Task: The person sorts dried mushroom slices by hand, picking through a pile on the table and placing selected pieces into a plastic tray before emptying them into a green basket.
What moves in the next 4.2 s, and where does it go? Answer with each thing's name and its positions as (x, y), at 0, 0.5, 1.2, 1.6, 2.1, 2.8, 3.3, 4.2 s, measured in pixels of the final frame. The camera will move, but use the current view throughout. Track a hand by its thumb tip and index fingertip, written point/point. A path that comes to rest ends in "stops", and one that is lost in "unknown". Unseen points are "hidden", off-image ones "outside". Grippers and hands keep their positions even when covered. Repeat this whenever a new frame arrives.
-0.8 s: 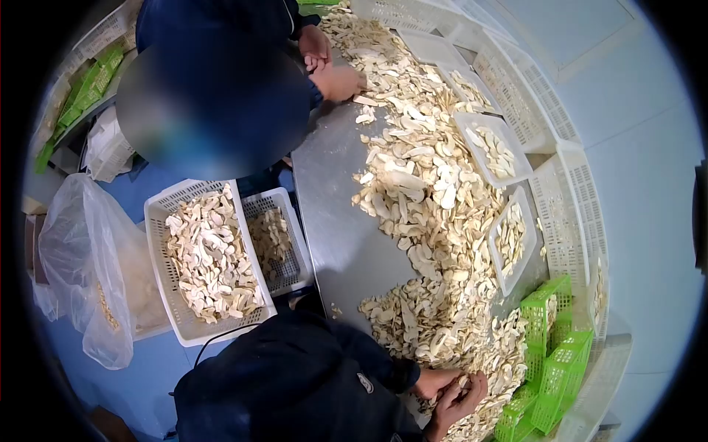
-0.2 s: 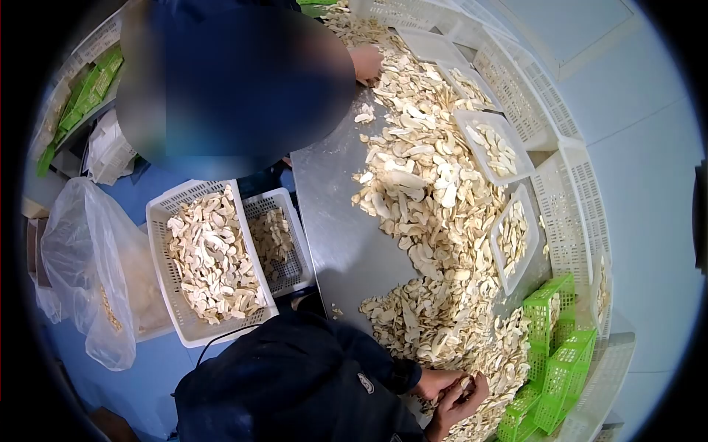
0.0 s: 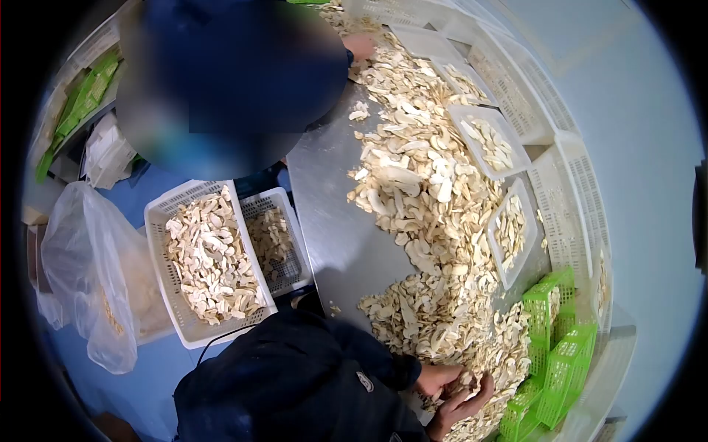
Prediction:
handful of dried mushroom slices: (458, 386) (513, 263) hidden hidden hidden hidden hidden hidden
pile of dried mushroom slices: (433, 314) (433, 314) (433, 314) (433, 314) (434, 318) (437, 322) (437, 312) (447, 305)
left hand: (449, 397)/(470, 382) (519, 244)/(525, 256) (527, 297)/(526, 307) (416, 411)/(406, 410) (397, 345)/(432, 314) (413, 348)/(439, 326) (393, 383)/(412, 388) (428, 393)/(438, 393)
right hand: (470, 386)/(489, 375) (491, 400)/(504, 391) (492, 406)/(495, 402) (492, 384)/(497, 379) (481, 403)/(501, 392) (417, 431)/(449, 423) (412, 414)/(419, 398) (457, 415)/(481, 404)

